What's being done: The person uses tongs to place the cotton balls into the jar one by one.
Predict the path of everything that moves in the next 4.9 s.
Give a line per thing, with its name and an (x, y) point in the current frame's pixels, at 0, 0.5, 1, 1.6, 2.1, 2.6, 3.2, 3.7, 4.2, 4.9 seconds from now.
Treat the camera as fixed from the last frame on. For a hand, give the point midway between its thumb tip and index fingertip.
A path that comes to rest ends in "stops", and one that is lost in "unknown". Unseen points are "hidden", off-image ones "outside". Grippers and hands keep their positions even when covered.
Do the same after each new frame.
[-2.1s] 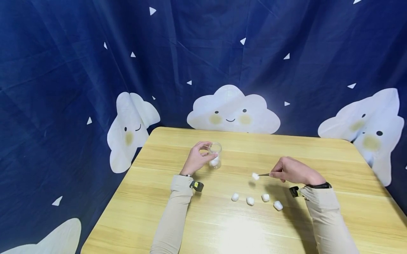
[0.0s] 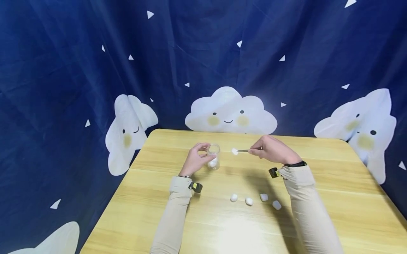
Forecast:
metal tweezers: (246, 150) (240, 146) (231, 143) (226, 144) (226, 144) (237, 147) (251, 154) (264, 163) (275, 180) (277, 197)
white cotton ball: (235, 152) (229, 147) (221, 145) (215, 146) hidden hidden hidden hidden hidden hidden
right hand: (250, 155) (243, 150) (234, 148) (228, 148) (230, 149) (244, 152) (254, 161) (265, 169) (276, 185) (281, 206)

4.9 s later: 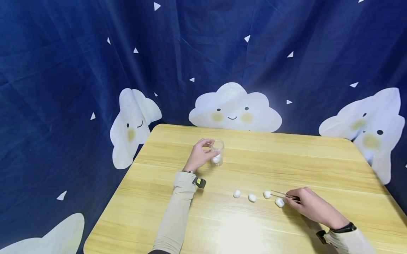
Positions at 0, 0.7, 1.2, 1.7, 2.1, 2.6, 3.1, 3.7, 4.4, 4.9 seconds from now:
metal tweezers: (282, 195) (281, 196) (282, 197) (281, 195) (280, 190) (276, 181) (271, 172) (260, 159) (245, 146) (236, 142)
white cotton ball: (267, 195) (267, 195) (268, 194) (268, 192) (267, 187) (262, 179) (258, 169) (247, 158) (233, 145) (225, 141)
right hand: (285, 203) (284, 205) (283, 204) (286, 203) (283, 196) (280, 188) (274, 178) (265, 166) (253, 151) (243, 147)

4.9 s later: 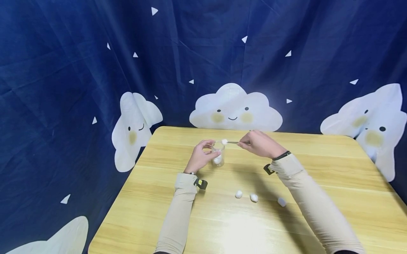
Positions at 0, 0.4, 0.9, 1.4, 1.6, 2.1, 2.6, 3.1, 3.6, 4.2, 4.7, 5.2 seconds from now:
metal tweezers: (236, 143) (234, 143) (234, 143) (239, 142) (242, 142) (251, 148) (257, 161) (257, 176) (255, 187) (252, 193) stops
right hand: (243, 147) (240, 147) (239, 149) (242, 148) (245, 148) (257, 155) (263, 168) (263, 183) (260, 195) (257, 201) (259, 202) (261, 199)

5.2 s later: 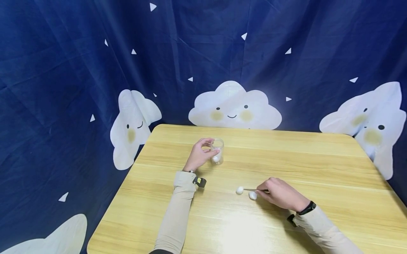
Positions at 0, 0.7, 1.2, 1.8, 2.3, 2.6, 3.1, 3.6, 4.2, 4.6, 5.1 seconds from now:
metal tweezers: (252, 190) (254, 186) (254, 179) (251, 169) (246, 156) (242, 149) (235, 141) (233, 142) (232, 143) (236, 143) (246, 149)
white cotton ball: (240, 190) (241, 186) (241, 179) (238, 169) (234, 156) (230, 149) (223, 141) (222, 141) (218, 147) hidden hidden
right hand: (260, 197) (261, 193) (260, 187) (257, 176) (251, 163) (249, 156) (242, 147) (238, 148) (236, 149) (242, 149) (252, 156)

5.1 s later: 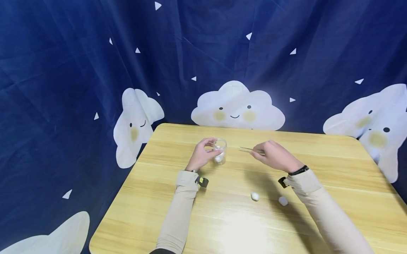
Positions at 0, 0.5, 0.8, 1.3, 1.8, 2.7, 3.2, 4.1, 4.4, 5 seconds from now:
metal tweezers: (249, 150) (259, 162) (265, 170) (269, 186) (270, 196) (270, 198) (271, 194) (269, 181) (267, 176) (261, 164)
white cotton ball: (255, 196) (255, 196) (255, 196) (255, 196) (255, 196) (256, 196) (258, 192) (256, 180) (254, 174) (249, 163)
right hand: (255, 157) (264, 169) (268, 177) (272, 192) (274, 204) (275, 206) (276, 202) (274, 189) (272, 184) (268, 171)

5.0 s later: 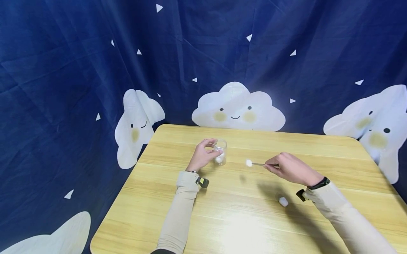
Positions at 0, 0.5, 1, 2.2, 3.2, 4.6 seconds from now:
metal tweezers: (261, 164) (256, 154) (248, 145) (237, 141) (236, 142) (247, 147)
white cotton ball: (249, 163) (244, 153) (236, 143) (226, 140) (225, 142) hidden
right hand: (268, 171) (262, 161) (255, 151) (242, 147) (240, 148) (251, 153)

